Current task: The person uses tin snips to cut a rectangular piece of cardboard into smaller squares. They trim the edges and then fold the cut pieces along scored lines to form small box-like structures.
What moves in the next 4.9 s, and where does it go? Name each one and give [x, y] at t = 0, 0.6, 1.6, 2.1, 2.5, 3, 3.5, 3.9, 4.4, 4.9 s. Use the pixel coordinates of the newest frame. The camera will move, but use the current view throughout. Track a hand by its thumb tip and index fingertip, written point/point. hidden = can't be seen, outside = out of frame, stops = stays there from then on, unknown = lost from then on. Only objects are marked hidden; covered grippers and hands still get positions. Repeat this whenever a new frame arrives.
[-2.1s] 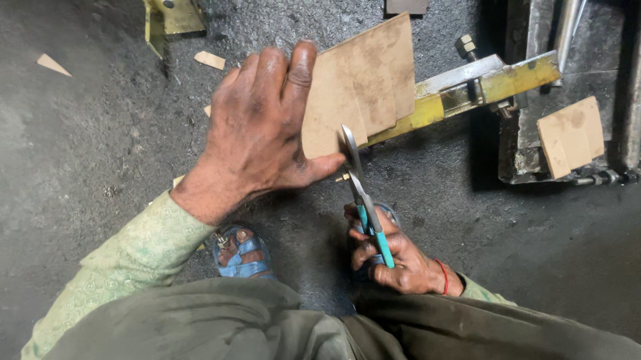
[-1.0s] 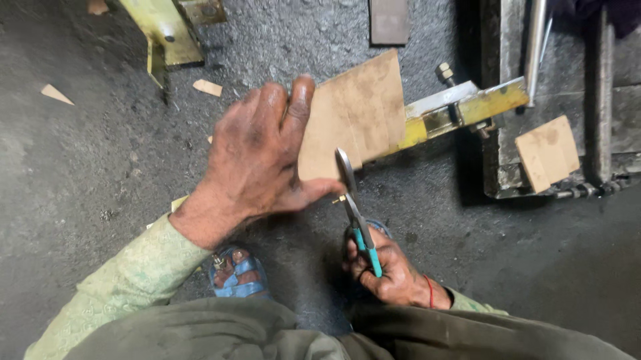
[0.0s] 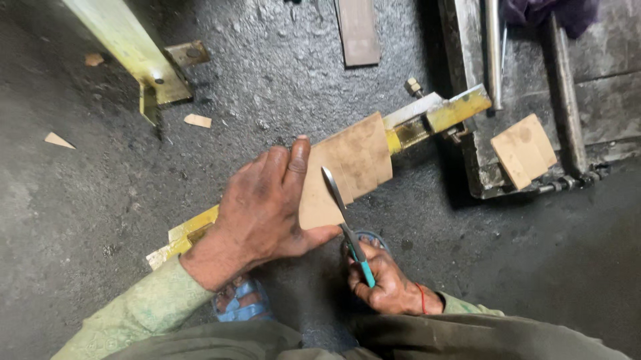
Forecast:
tin snips with teal handles: [348, 229] [352, 224] [351, 215] [336, 225] [341, 228] [341, 230] [342, 228] [347, 229] [351, 226] [352, 221]
scored cardboard sheet: [335, 172] [327, 198] [275, 171] [267, 148] [279, 153] [284, 158] [285, 158] [290, 164] [291, 178] [297, 190]
slitted cardboard offcut: hidden [367, 169] [358, 187] stops
left hand: [333, 236]/[302, 140] [340, 254]/[309, 134] [297, 216]/[257, 108] [292, 196]/[222, 99] [301, 202]/[241, 106] [306, 203]/[254, 115] [308, 205]/[255, 115] [310, 216]/[266, 121] [311, 223]/[264, 134] [315, 237]/[273, 147]
right hand: [357, 287]/[360, 285] [356, 285]/[357, 285] [357, 285]/[346, 278] [355, 296]/[342, 288] [350, 300]/[339, 291] [352, 301]/[337, 295] [345, 293]/[344, 292] [349, 292]/[348, 294] [353, 285]/[355, 287] [351, 275]/[346, 275]

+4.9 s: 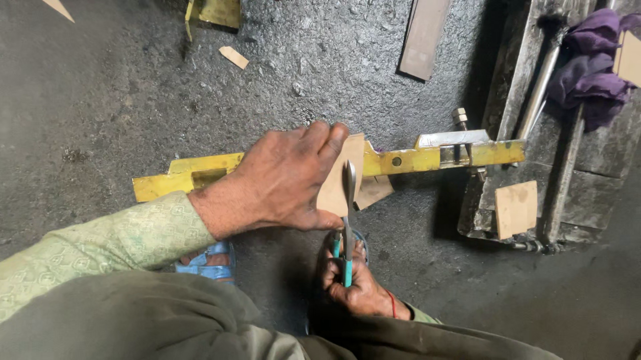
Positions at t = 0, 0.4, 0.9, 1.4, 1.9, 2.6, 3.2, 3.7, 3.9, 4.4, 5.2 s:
tin snips with teal handles: [348, 224] [352, 217] [360, 220] [357, 214] [349, 214] [303, 215] [307, 216] [304, 213] [340, 194] [348, 198] [325, 224]
scored cardboard sheet: [340, 177] [337, 170] [220, 134] [223, 160] [238, 156] [238, 155] [238, 157] [242, 153] [243, 157] [240, 160] [288, 105]
left hand: [336, 230]/[335, 125] [329, 225]/[329, 107] [216, 188]/[190, 85] [224, 207]/[204, 108] [230, 206]/[215, 110] [235, 207]/[215, 113] [222, 200]/[216, 123] [229, 203]/[216, 128] [232, 204]/[214, 126] [225, 205]/[211, 124] [282, 159]/[267, 70]
right hand: [327, 275]/[325, 273] [332, 283]/[334, 281] [350, 298]/[340, 272] [348, 290]/[344, 286] [351, 294]/[347, 291] [333, 289]/[329, 286] [336, 289]/[327, 288] [337, 285]/[327, 284] [347, 280]/[338, 281] [351, 284]/[342, 284] [334, 299]/[323, 290]

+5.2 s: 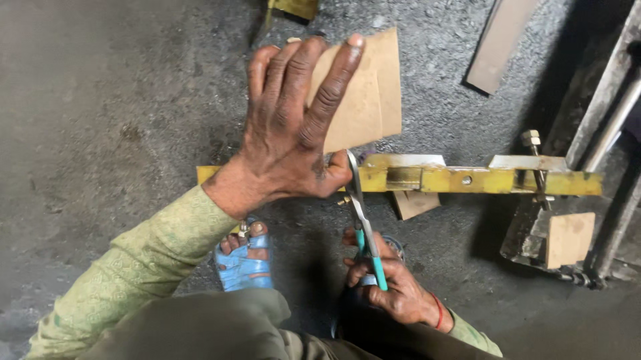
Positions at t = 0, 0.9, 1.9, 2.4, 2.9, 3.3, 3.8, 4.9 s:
tin snips with teal handles: [362, 218] [356, 213] [349, 215] [353, 217] [354, 218] [348, 220] [350, 221] [345, 214]
scored cardboard sheet: [356, 92] [374, 109] [354, 106] [361, 119] [369, 121] [360, 137] [362, 145] [363, 158]
left hand: [336, 148]/[346, 51] [348, 160]/[368, 75] [339, 142]/[341, 134] [341, 150]/[343, 141] [348, 153]/[352, 145] [345, 145]/[348, 133] [346, 153]/[350, 151] [348, 159]/[351, 154]
right hand: [364, 295]/[353, 284] [357, 292]/[350, 281] [347, 292]/[345, 283] [343, 288]/[339, 284] [343, 287]/[342, 282] [338, 287]/[335, 284] stops

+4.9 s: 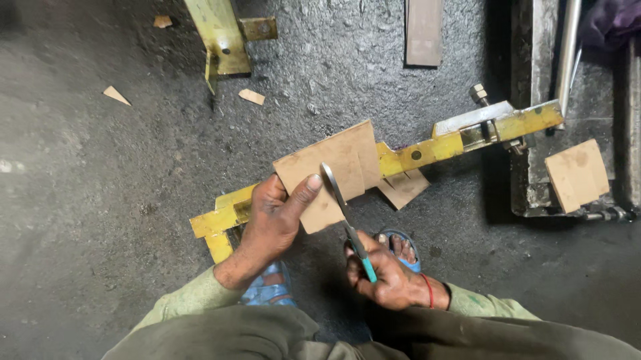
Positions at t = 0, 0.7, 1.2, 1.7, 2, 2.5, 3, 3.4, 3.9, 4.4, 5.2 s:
tin snips with teal handles: [349, 225] [459, 173] [449, 165] [368, 227] [367, 223] [371, 223] [373, 226] [370, 228] [376, 225] [378, 216] [378, 248]
scored cardboard sheet: [329, 174] [375, 191] [355, 203] [301, 139] [310, 148] [316, 152] [316, 159] [321, 175] [331, 188] [329, 198] [229, 150]
left hand: [313, 180]/[320, 174] [361, 239]/[363, 196] [359, 216]/[357, 186] [299, 141]/[305, 118] [309, 152]/[315, 131] [317, 162]/[321, 138] [319, 168]/[321, 145] [325, 184]/[329, 163] [334, 195]/[334, 175] [335, 205]/[339, 184] [230, 158]/[212, 134]
right hand: [364, 292]/[360, 287] [389, 260]/[385, 194] [395, 218]/[382, 204] [384, 287]/[366, 271] [379, 292]/[361, 276] [380, 293]/[365, 286] [378, 294]/[377, 288] [375, 285]/[375, 283] [370, 276]/[373, 277] [368, 273]/[372, 272] [416, 292]/[406, 268]

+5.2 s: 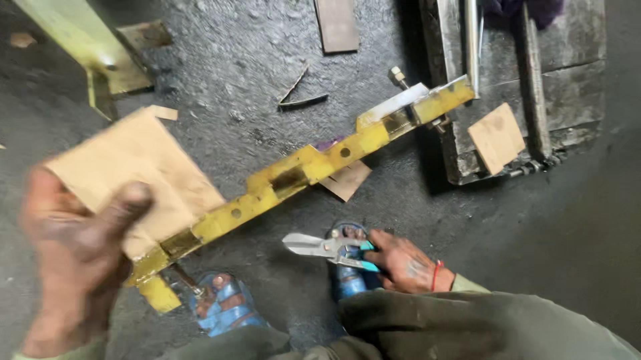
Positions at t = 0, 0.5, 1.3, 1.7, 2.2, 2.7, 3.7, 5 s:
tin snips with teal handles: [330, 249] [333, 266] stops
scored cardboard sheet: [135, 180] [276, 200] [285, 210] [278, 220] [284, 208] [287, 222] [303, 163] [313, 195]
left hand: [137, 189]/[110, 165] [252, 196]/[244, 173] [257, 191]/[237, 196] [238, 201]/[246, 194] [280, 196]/[284, 192] [276, 200]/[275, 206] [269, 197]/[267, 176] [289, 233]/[286, 216]
right hand: [381, 280]/[368, 258] [358, 242]/[347, 202] [293, 217]/[296, 202] [301, 222]/[298, 201] [288, 223]/[294, 213] [280, 237]/[279, 212] [300, 206]/[297, 188] [294, 223]/[290, 214]

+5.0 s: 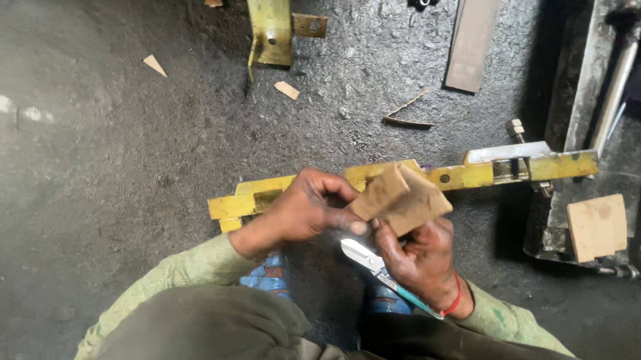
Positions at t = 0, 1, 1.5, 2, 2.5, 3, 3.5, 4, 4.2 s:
scored cardboard sheet: [401, 198] [382, 269] [360, 255] [315, 222] [331, 209] [314, 216] [313, 204] [305, 204] [308, 201]
left hand: [361, 225]/[363, 209] [356, 291]/[368, 258] [316, 251]/[347, 230] [269, 196]/[281, 145] [302, 208]/[311, 172] [295, 204]/[309, 173] [295, 225]/[322, 181] [297, 232]/[320, 191] [303, 223]/[326, 179]
right hand: [377, 216]/[378, 207] [388, 267]/[389, 255] [372, 276]/[351, 216] [347, 241]/[322, 230] [359, 237]/[337, 216] [339, 246]/[319, 225] [325, 218]/[318, 200] [326, 215]/[311, 200] [325, 210]/[314, 196]

